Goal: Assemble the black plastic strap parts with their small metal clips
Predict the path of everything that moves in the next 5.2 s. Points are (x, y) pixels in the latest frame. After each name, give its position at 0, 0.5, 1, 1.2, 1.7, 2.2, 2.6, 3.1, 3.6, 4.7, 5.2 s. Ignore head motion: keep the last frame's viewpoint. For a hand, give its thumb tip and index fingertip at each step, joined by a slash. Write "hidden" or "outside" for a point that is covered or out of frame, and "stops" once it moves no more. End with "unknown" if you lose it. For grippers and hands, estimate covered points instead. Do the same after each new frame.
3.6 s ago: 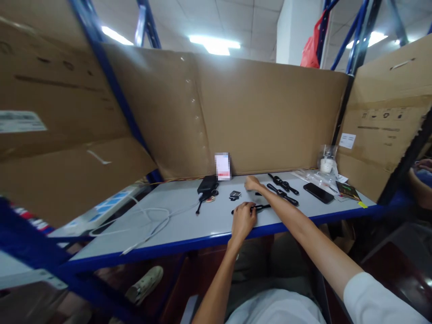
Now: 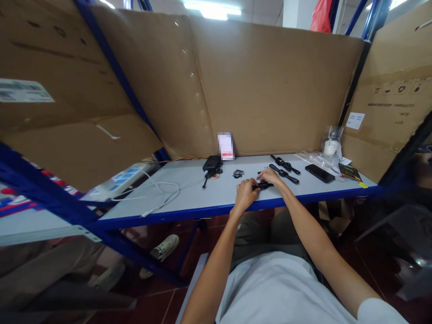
left hand: (258, 189)/(258, 186) (257, 189)/(256, 186) (257, 189)/(257, 188) (257, 190)/(258, 188) (253, 189)/(257, 188) (255, 190)/(260, 186) (254, 190)/(260, 184) (251, 197)/(262, 188) (250, 198)/(260, 192) (259, 200)/(262, 194) (258, 199)/(262, 193)
right hand: (257, 175)/(259, 174) (255, 176)/(257, 175) (257, 178)/(257, 180) (256, 177)/(258, 178) (257, 179)/(257, 180) (265, 193)/(264, 177) (265, 202)/(261, 194) (261, 207)/(261, 190) (265, 198)/(264, 191) (270, 184)/(267, 184) (255, 175)/(261, 172)

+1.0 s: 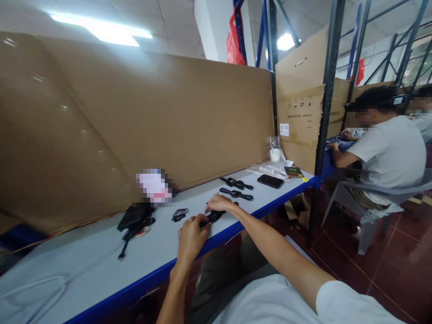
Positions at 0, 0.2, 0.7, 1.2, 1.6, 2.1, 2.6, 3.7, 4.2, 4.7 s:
left hand: (208, 222)/(209, 220) (209, 223)/(210, 220) (203, 224)/(208, 221) (205, 225)/(211, 217) (204, 225)/(211, 214) (201, 235)/(214, 219) (200, 237)/(212, 224) (212, 234)/(215, 225) stops
right hand: (207, 209)/(208, 210) (205, 208)/(209, 207) (208, 209)/(208, 210) (219, 222)/(213, 205) (219, 234)/(212, 226) (216, 242)/(213, 221) (219, 229)/(216, 221) (221, 211)/(218, 212) (204, 206)/(212, 199) (211, 201)/(209, 199)

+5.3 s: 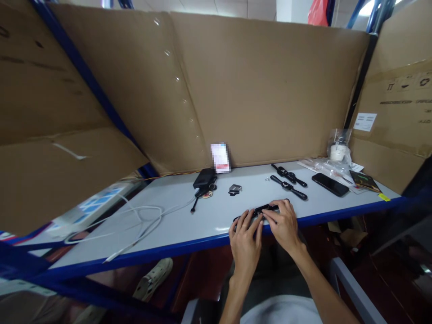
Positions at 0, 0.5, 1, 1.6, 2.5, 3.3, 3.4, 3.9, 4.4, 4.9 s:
black plastic strap: (262, 211) (263, 209) (265, 208) (265, 209) (263, 210) (262, 210) (261, 209) (257, 206) stops
small metal clip: (267, 180) (267, 180) (267, 180) (263, 177) (266, 208) (264, 208) (263, 206) hidden hidden hidden
left hand: (260, 222)/(263, 214) (260, 216)/(262, 210) (262, 214)/(263, 208) (261, 215)/(263, 209) (256, 217)/(265, 213) (260, 214)/(263, 207) (259, 214)/(263, 206) (247, 205)/(254, 198) (253, 202)/(255, 202) (252, 200)/(254, 202)
right hand: (267, 212)/(261, 211) (267, 213)/(260, 209) (273, 183)/(269, 182) (264, 177)/(263, 177) (271, 205)/(263, 208) (269, 205)/(261, 208) (270, 202)/(263, 201) (268, 208)/(265, 207) stops

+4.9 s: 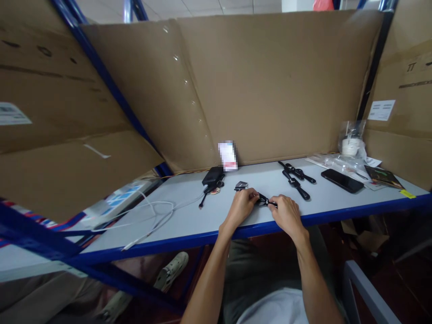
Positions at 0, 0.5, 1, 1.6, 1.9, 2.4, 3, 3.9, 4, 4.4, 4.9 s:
black plastic strap: (262, 201) (263, 201) (264, 201) (261, 200) (263, 200) (259, 201) (244, 207) stops
left hand: (258, 196)/(259, 198) (257, 197)/(260, 202) (257, 199)/(261, 202) (255, 200)/(263, 202) (258, 200)/(264, 200) (255, 202)/(258, 204) (237, 205)/(244, 206) (238, 204)/(241, 203) (241, 205)/(239, 204) (239, 205)/(240, 206) (245, 207)/(244, 208)
right hand: (271, 204)/(268, 203) (271, 204)/(268, 203) (271, 203)/(268, 201) (271, 203)/(268, 201) (272, 203)/(268, 201) (266, 205)/(264, 204) (252, 210)/(250, 207) stops

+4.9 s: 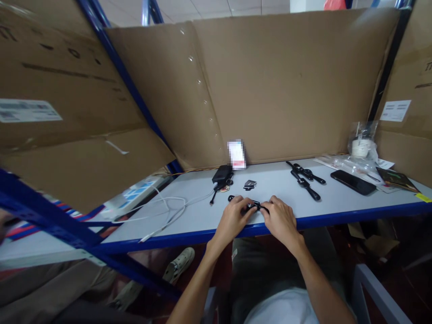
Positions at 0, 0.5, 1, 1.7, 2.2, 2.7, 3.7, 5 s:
left hand: (255, 206)/(254, 207) (247, 206)/(251, 203) (249, 206)/(251, 206) (252, 207)/(254, 207) (247, 212)/(250, 201) (250, 211)/(251, 203) (252, 204)/(248, 205) (245, 206)/(251, 203)

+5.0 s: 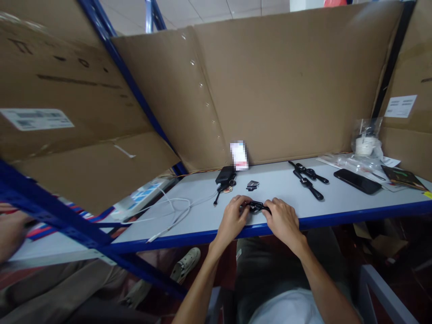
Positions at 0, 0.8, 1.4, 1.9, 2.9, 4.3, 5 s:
black plastic strap: (255, 206) (257, 206) (256, 207) (255, 207) (254, 207) (286, 176) (286, 176)
black plastic strap: (311, 174) (311, 174) (311, 174) (311, 174) (311, 174) (312, 173) (320, 169)
left hand: (248, 206)/(253, 203) (256, 208)/(258, 208) (258, 210)/(261, 202) (259, 208)/(261, 203) (253, 207)/(247, 216) (255, 206)/(250, 216) (256, 205)/(252, 215)
right hand: (265, 210)/(264, 209) (264, 210)/(264, 209) (265, 210)/(264, 209) (265, 210)/(264, 208) (263, 212)/(263, 211) (324, 180)/(328, 176) (328, 176)/(330, 178)

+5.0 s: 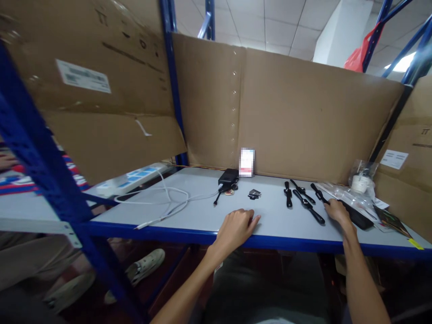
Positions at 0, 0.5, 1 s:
black plastic strap: (320, 195) (303, 200) (280, 205)

